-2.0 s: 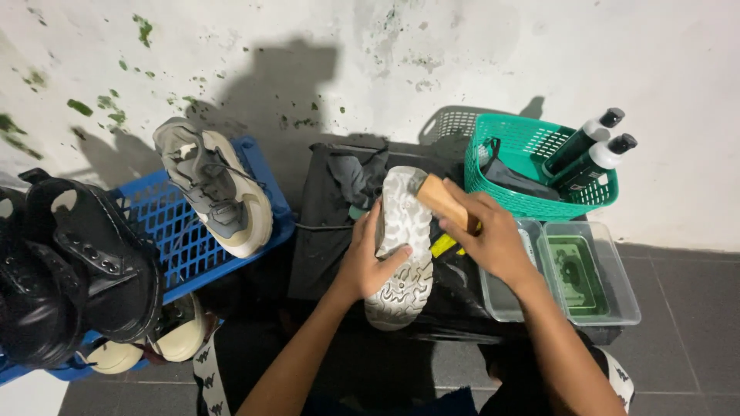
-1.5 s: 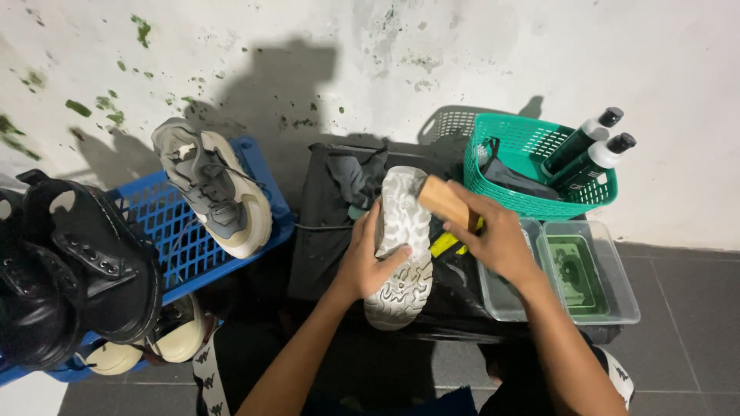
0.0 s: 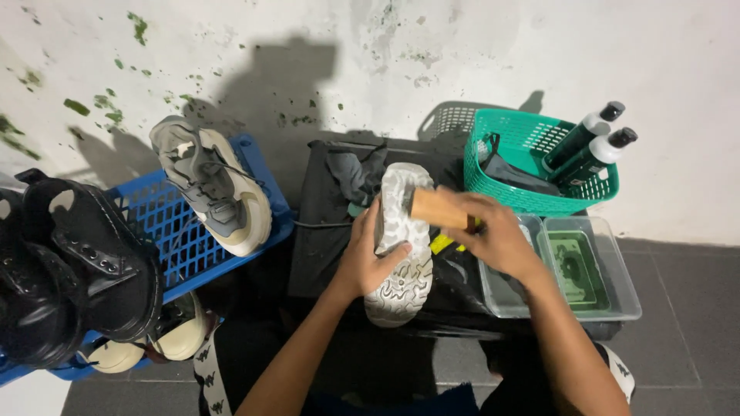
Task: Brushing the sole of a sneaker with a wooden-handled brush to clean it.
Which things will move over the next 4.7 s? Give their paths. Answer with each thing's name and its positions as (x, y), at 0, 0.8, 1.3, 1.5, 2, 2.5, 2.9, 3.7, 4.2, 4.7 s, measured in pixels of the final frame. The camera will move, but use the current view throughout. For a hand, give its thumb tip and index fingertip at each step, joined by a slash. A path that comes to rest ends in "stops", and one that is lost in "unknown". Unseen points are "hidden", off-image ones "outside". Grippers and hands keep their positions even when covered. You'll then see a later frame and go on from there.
right hand: (444, 231)/(448, 203) (441, 235)/(436, 196) (436, 231)/(438, 195) (443, 225)/(450, 185) (448, 225)/(455, 185) (450, 223)/(454, 181) (454, 227)/(454, 179) (450, 229)/(450, 195) (452, 231)/(451, 195) (458, 227)/(453, 177)

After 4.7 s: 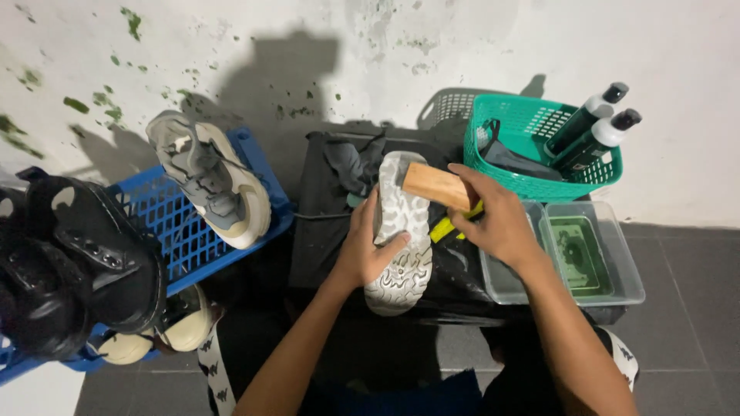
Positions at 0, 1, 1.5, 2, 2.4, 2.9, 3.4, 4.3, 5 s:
wooden-handled brush: (437, 187) (425, 182) (421, 183) (425, 179) (412, 196) (429, 181) (426, 185) (439, 172) (424, 197)
right hand: (456, 215)/(450, 165) (435, 209)/(438, 185) (428, 210)/(425, 194) (428, 209)/(433, 196) (422, 222)/(424, 208) (438, 214)/(437, 196) (439, 213)/(442, 199) (447, 202)/(449, 172) (445, 224)/(440, 198)

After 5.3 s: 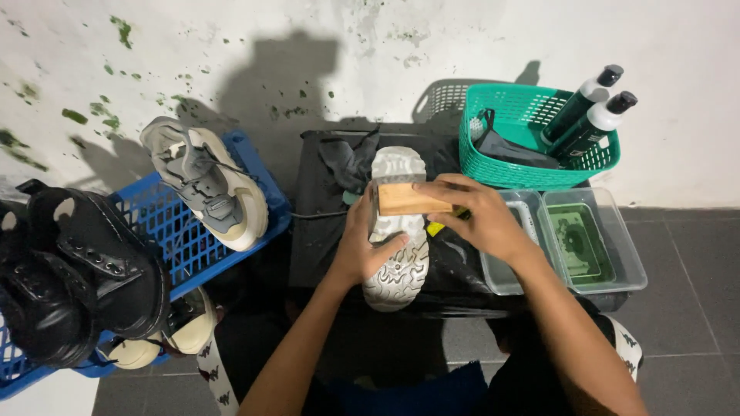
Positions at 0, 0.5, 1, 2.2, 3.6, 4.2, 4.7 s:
wooden-handled brush: (413, 199) (406, 210) (416, 206) (415, 194) (411, 195) (398, 185) (415, 217)
left hand: (407, 236)/(368, 181) (408, 240)/(367, 180) (409, 239)/(369, 181) (409, 240)/(368, 183) (409, 248)/(366, 184) (415, 261)/(369, 183) (412, 262)/(366, 182)
right hand: (430, 217)/(420, 191) (422, 229)/(414, 211) (437, 222)/(423, 198) (407, 210)/(407, 172) (382, 206)/(406, 146) (364, 192)/(391, 137) (387, 239)/(403, 181)

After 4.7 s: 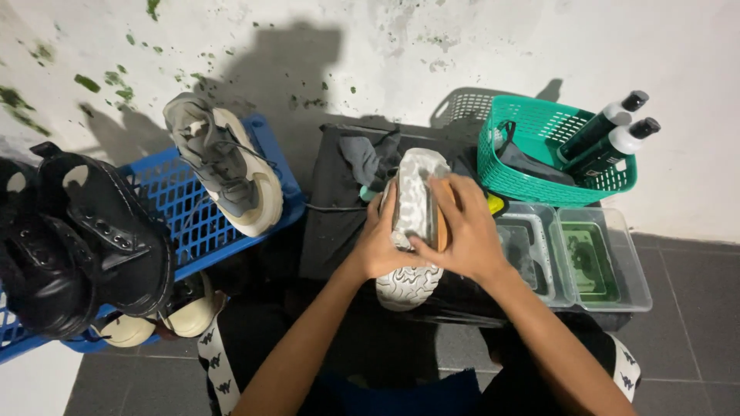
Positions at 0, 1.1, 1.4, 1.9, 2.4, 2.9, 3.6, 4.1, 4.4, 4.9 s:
wooden-handled brush: (439, 220) (435, 179) (433, 177) (430, 187) (443, 169) (458, 166) (444, 184) (449, 177) (446, 185) (451, 177)
left hand: (430, 264)/(389, 180) (431, 260)/(390, 179) (429, 248)/(391, 177) (424, 257)/(393, 188) (426, 256)/(395, 187) (427, 254)/(395, 185) (419, 233)/(395, 190) (408, 221)/(395, 192) (417, 217)/(394, 194) (430, 242)/(395, 191)
right hand: (408, 239)/(430, 183) (436, 200)/(430, 184) (436, 198)/(431, 181) (434, 207)/(430, 187) (444, 195)/(444, 179) (462, 189)/(464, 162) (448, 209)/(445, 177) (455, 203)/(455, 173) (449, 209)/(448, 180) (452, 201)/(454, 177)

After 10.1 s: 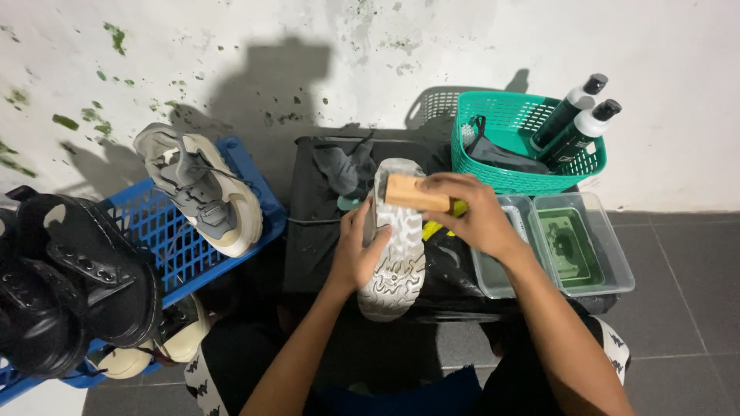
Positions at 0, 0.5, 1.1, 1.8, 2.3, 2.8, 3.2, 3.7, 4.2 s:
wooden-handled brush: (417, 193) (418, 191) (418, 200) (422, 213) (419, 217) (418, 195) (421, 174) (413, 178) (409, 191)
left hand: (387, 226)/(367, 198) (388, 227)/(368, 200) (389, 225)/(367, 200) (377, 218)/(368, 199) (378, 219)/(368, 199) (378, 218)/(368, 198) (387, 228)/(367, 199) (387, 225)/(364, 198) (382, 220)/(349, 193)
right hand: (423, 213)/(422, 189) (426, 212)/(423, 187) (426, 216)/(418, 192) (438, 231)/(420, 199) (436, 232)/(421, 204) (426, 216)/(423, 187) (422, 202)/(426, 172) (418, 202)/(419, 177) (413, 214)/(414, 186)

